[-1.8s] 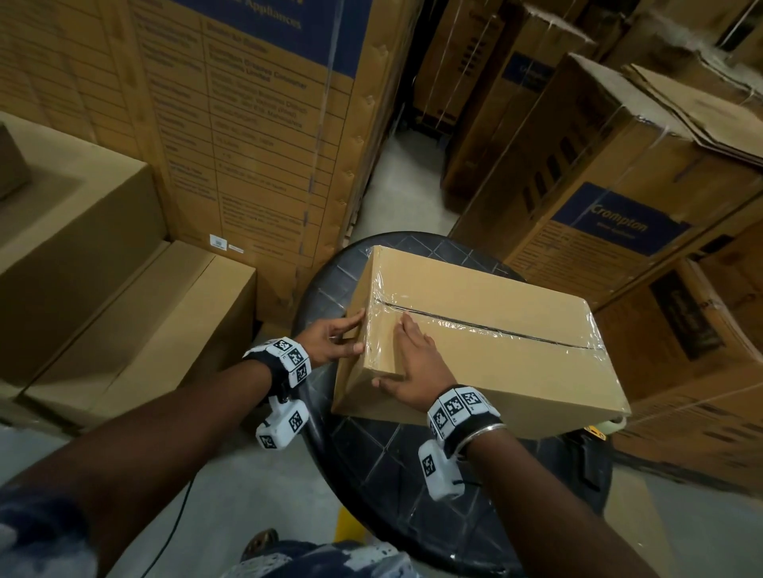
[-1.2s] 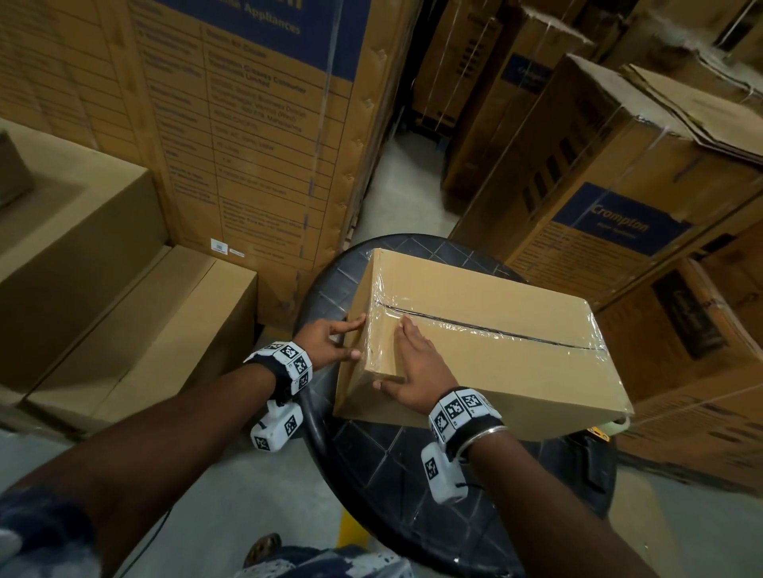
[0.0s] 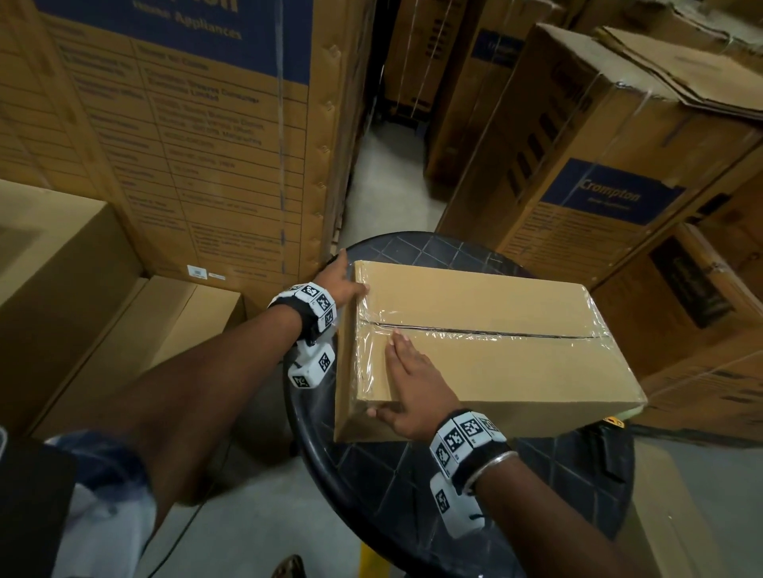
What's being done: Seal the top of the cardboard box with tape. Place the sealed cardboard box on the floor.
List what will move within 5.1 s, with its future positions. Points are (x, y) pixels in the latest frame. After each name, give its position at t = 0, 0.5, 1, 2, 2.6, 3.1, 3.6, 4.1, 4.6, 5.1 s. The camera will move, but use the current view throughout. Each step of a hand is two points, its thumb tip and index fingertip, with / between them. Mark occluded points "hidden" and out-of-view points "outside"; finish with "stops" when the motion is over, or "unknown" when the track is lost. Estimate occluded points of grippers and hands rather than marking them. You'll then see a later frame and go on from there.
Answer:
brown cardboard box: (486, 346) (486, 346) (483, 345) (464, 343) (457, 348) (478, 356) (473, 349) (492, 350) (717, 370) outside
left hand: (369, 290)/(345, 255) (367, 288)/(367, 278) (361, 270)/(355, 247) (345, 288)/(340, 279) (366, 386)/(353, 382) (416, 447)/(411, 447) (444, 411)/(412, 384) (475, 415)/(458, 385) (715, 454)/(680, 409) outside
right hand: (368, 406)/(389, 337) (366, 409)/(387, 337) (368, 408)/(387, 337) (355, 424)/(379, 355) (488, 492)/(472, 421) (569, 477)/(542, 425) (546, 423)/(563, 410) (567, 403)/(576, 414) outside outside

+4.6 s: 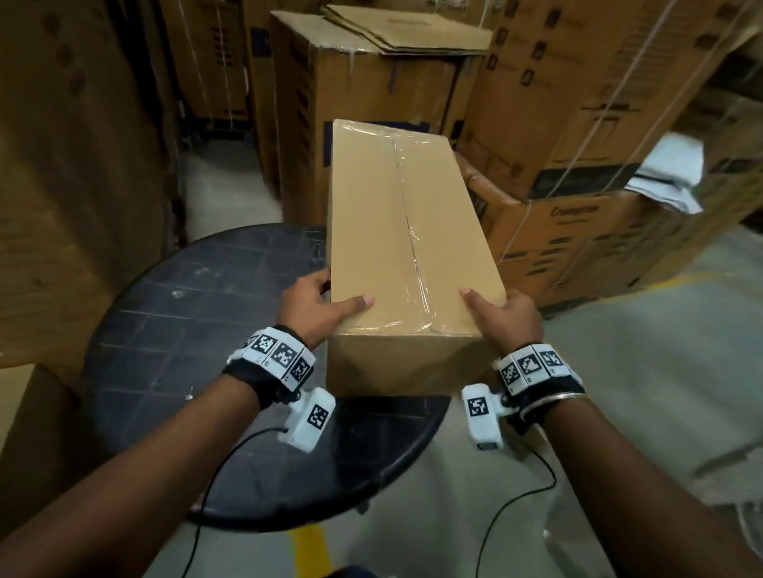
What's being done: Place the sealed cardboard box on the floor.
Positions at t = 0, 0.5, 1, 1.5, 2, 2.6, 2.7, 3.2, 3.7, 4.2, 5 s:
brown cardboard box: (409, 244) (569, 286) (569, 314) (524, 343) (487, 376) (486, 393) (485, 393) (481, 392) (487, 380) stops
left hand: (374, 300)/(357, 280) (554, 331)/(526, 312) (550, 354)/(530, 338) (520, 384)/(496, 369) (499, 421)/(477, 413) (505, 441)/(491, 431) (503, 442)/(489, 429) (493, 437)/(483, 430) (498, 418)/(493, 419) (531, 369)/(531, 366) (461, 335)/(455, 332)
right hand: (469, 289)/(486, 302) (642, 334)/(653, 351) (619, 356)/(630, 372) (567, 378)/(576, 384) (531, 395)/(536, 410) (526, 424)/(534, 421) (526, 425)/(534, 420) (527, 433)/(533, 424) (527, 415)/(533, 415) (549, 367)/(550, 371) (475, 326)/(474, 329)

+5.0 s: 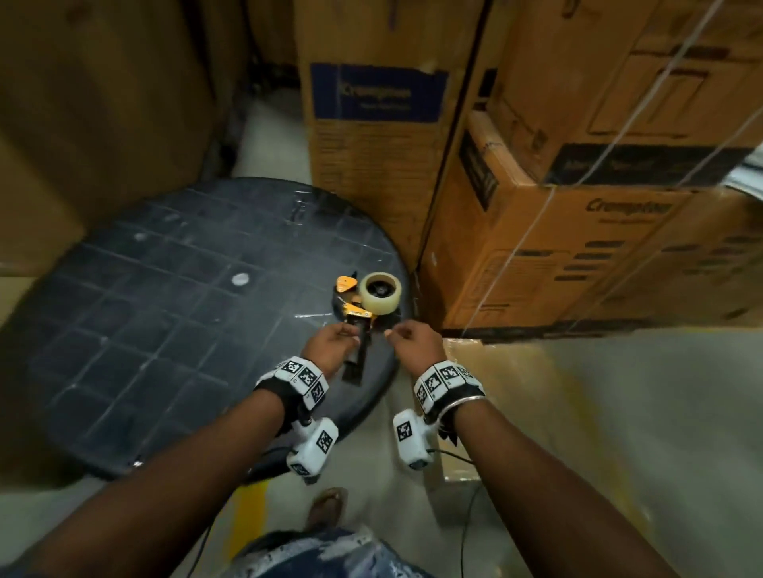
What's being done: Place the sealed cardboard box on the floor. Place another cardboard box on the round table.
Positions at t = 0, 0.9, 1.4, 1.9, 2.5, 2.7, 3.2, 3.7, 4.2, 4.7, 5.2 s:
brown cardboard box: hidden outside outside outside outside outside outside outside outside outside (29, 294)
left hand: (359, 341)/(355, 337) outside outside outside outside outside outside outside outside outside outside
right hand: (384, 334)/(388, 336) outside outside outside outside outside outside outside outside outside (36, 304)/(75, 277)

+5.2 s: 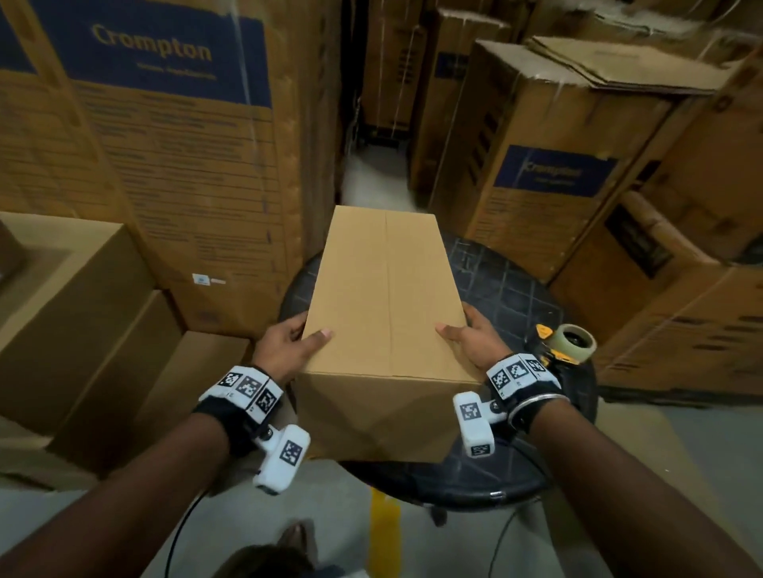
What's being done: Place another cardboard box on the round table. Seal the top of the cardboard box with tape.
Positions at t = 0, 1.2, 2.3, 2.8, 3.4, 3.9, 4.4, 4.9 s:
brown cardboard box: (386, 316) (457, 304) (485, 290) (504, 290) (480, 295) (451, 304) (440, 316) (441, 323)
orange and black tape dispenser: (560, 349) (560, 349) (550, 358) (552, 344) (561, 267) (504, 262) (482, 272) (482, 260)
left hand: (333, 331)/(328, 318) (426, 333)/(408, 307) (526, 343)/(490, 322) (527, 335)/(511, 320) (444, 273)/(426, 273) (416, 296)/(401, 299) (425, 319)/(405, 316) (421, 232)/(426, 249)
right hand: (441, 327)/(448, 308) (530, 323)/(530, 326) (576, 360)/(548, 375) (571, 342)/(551, 360) (594, 260)/(573, 295) (532, 248)/(512, 293) (513, 253)/(489, 304) (513, 240)/(472, 292)

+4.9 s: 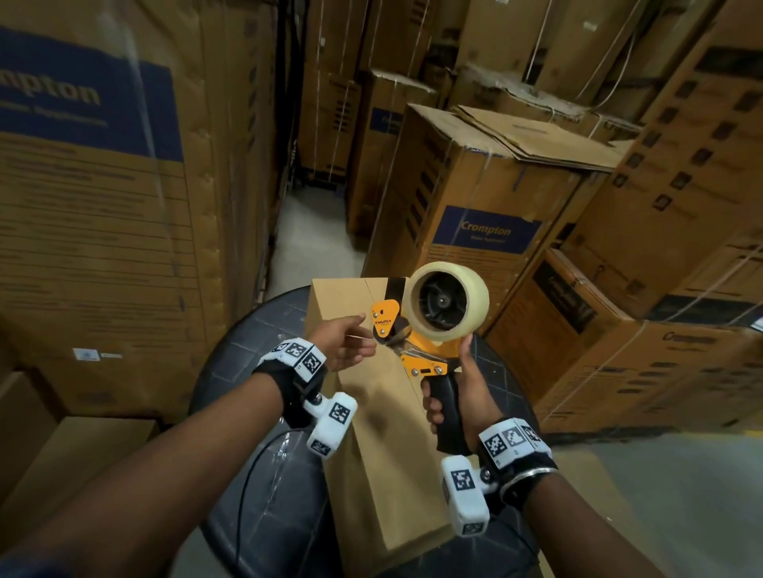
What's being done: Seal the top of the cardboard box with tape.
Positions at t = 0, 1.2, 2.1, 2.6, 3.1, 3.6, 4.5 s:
orange and black tape dispenser: (432, 340) (413, 310) (416, 308) (421, 315) (430, 319) (438, 319) (431, 314)
left hand: (364, 316)/(370, 336) (388, 321)/(387, 326) (357, 296)/(390, 322) (366, 305)/(395, 332) (361, 304)/(387, 322) (373, 309)/(402, 356) (383, 304)/(389, 315)
right hand: (468, 334)/(427, 394) (443, 306)/(409, 363) (444, 303)/(411, 359) (450, 310)/(417, 367) (458, 313)/(425, 371) (465, 311)/(432, 368) (458, 305)/(434, 363)

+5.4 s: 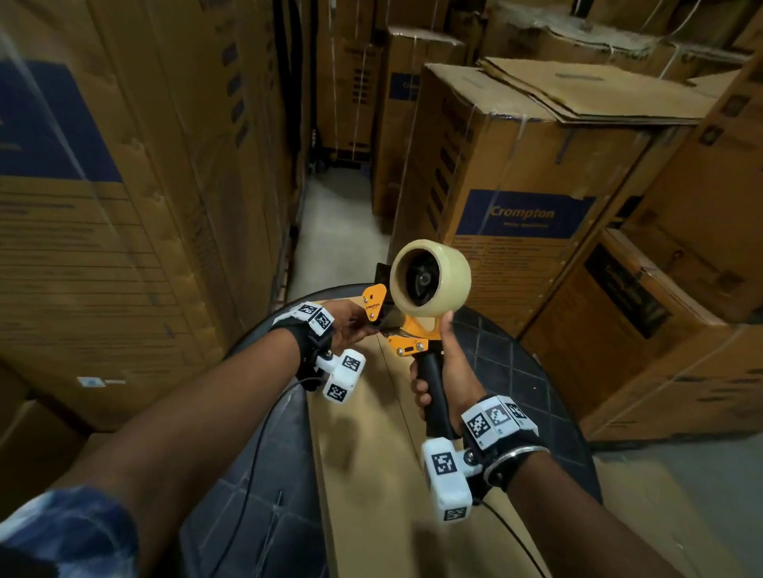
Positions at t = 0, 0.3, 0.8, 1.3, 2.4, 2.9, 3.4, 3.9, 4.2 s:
orange and black tape dispenser: (416, 319) (397, 302) (399, 301) (391, 307) (387, 312) (401, 345) (404, 350) stops
left hand: (367, 321)/(371, 324) (356, 282)/(353, 293) (376, 277)/(362, 282) (374, 289)/(363, 288) (355, 290)/(354, 288) (377, 293)/(360, 287) (363, 297)/(361, 300) (372, 335)/(386, 310) (371, 332)/(386, 311)
right hand: (447, 309)/(416, 374) (426, 294)/(394, 348) (422, 293)/(398, 347) (409, 297)/(390, 352) (401, 293)/(389, 354) (422, 333)/(406, 400) (424, 334)/(406, 399) (424, 332)/(401, 395) (420, 336)/(406, 401)

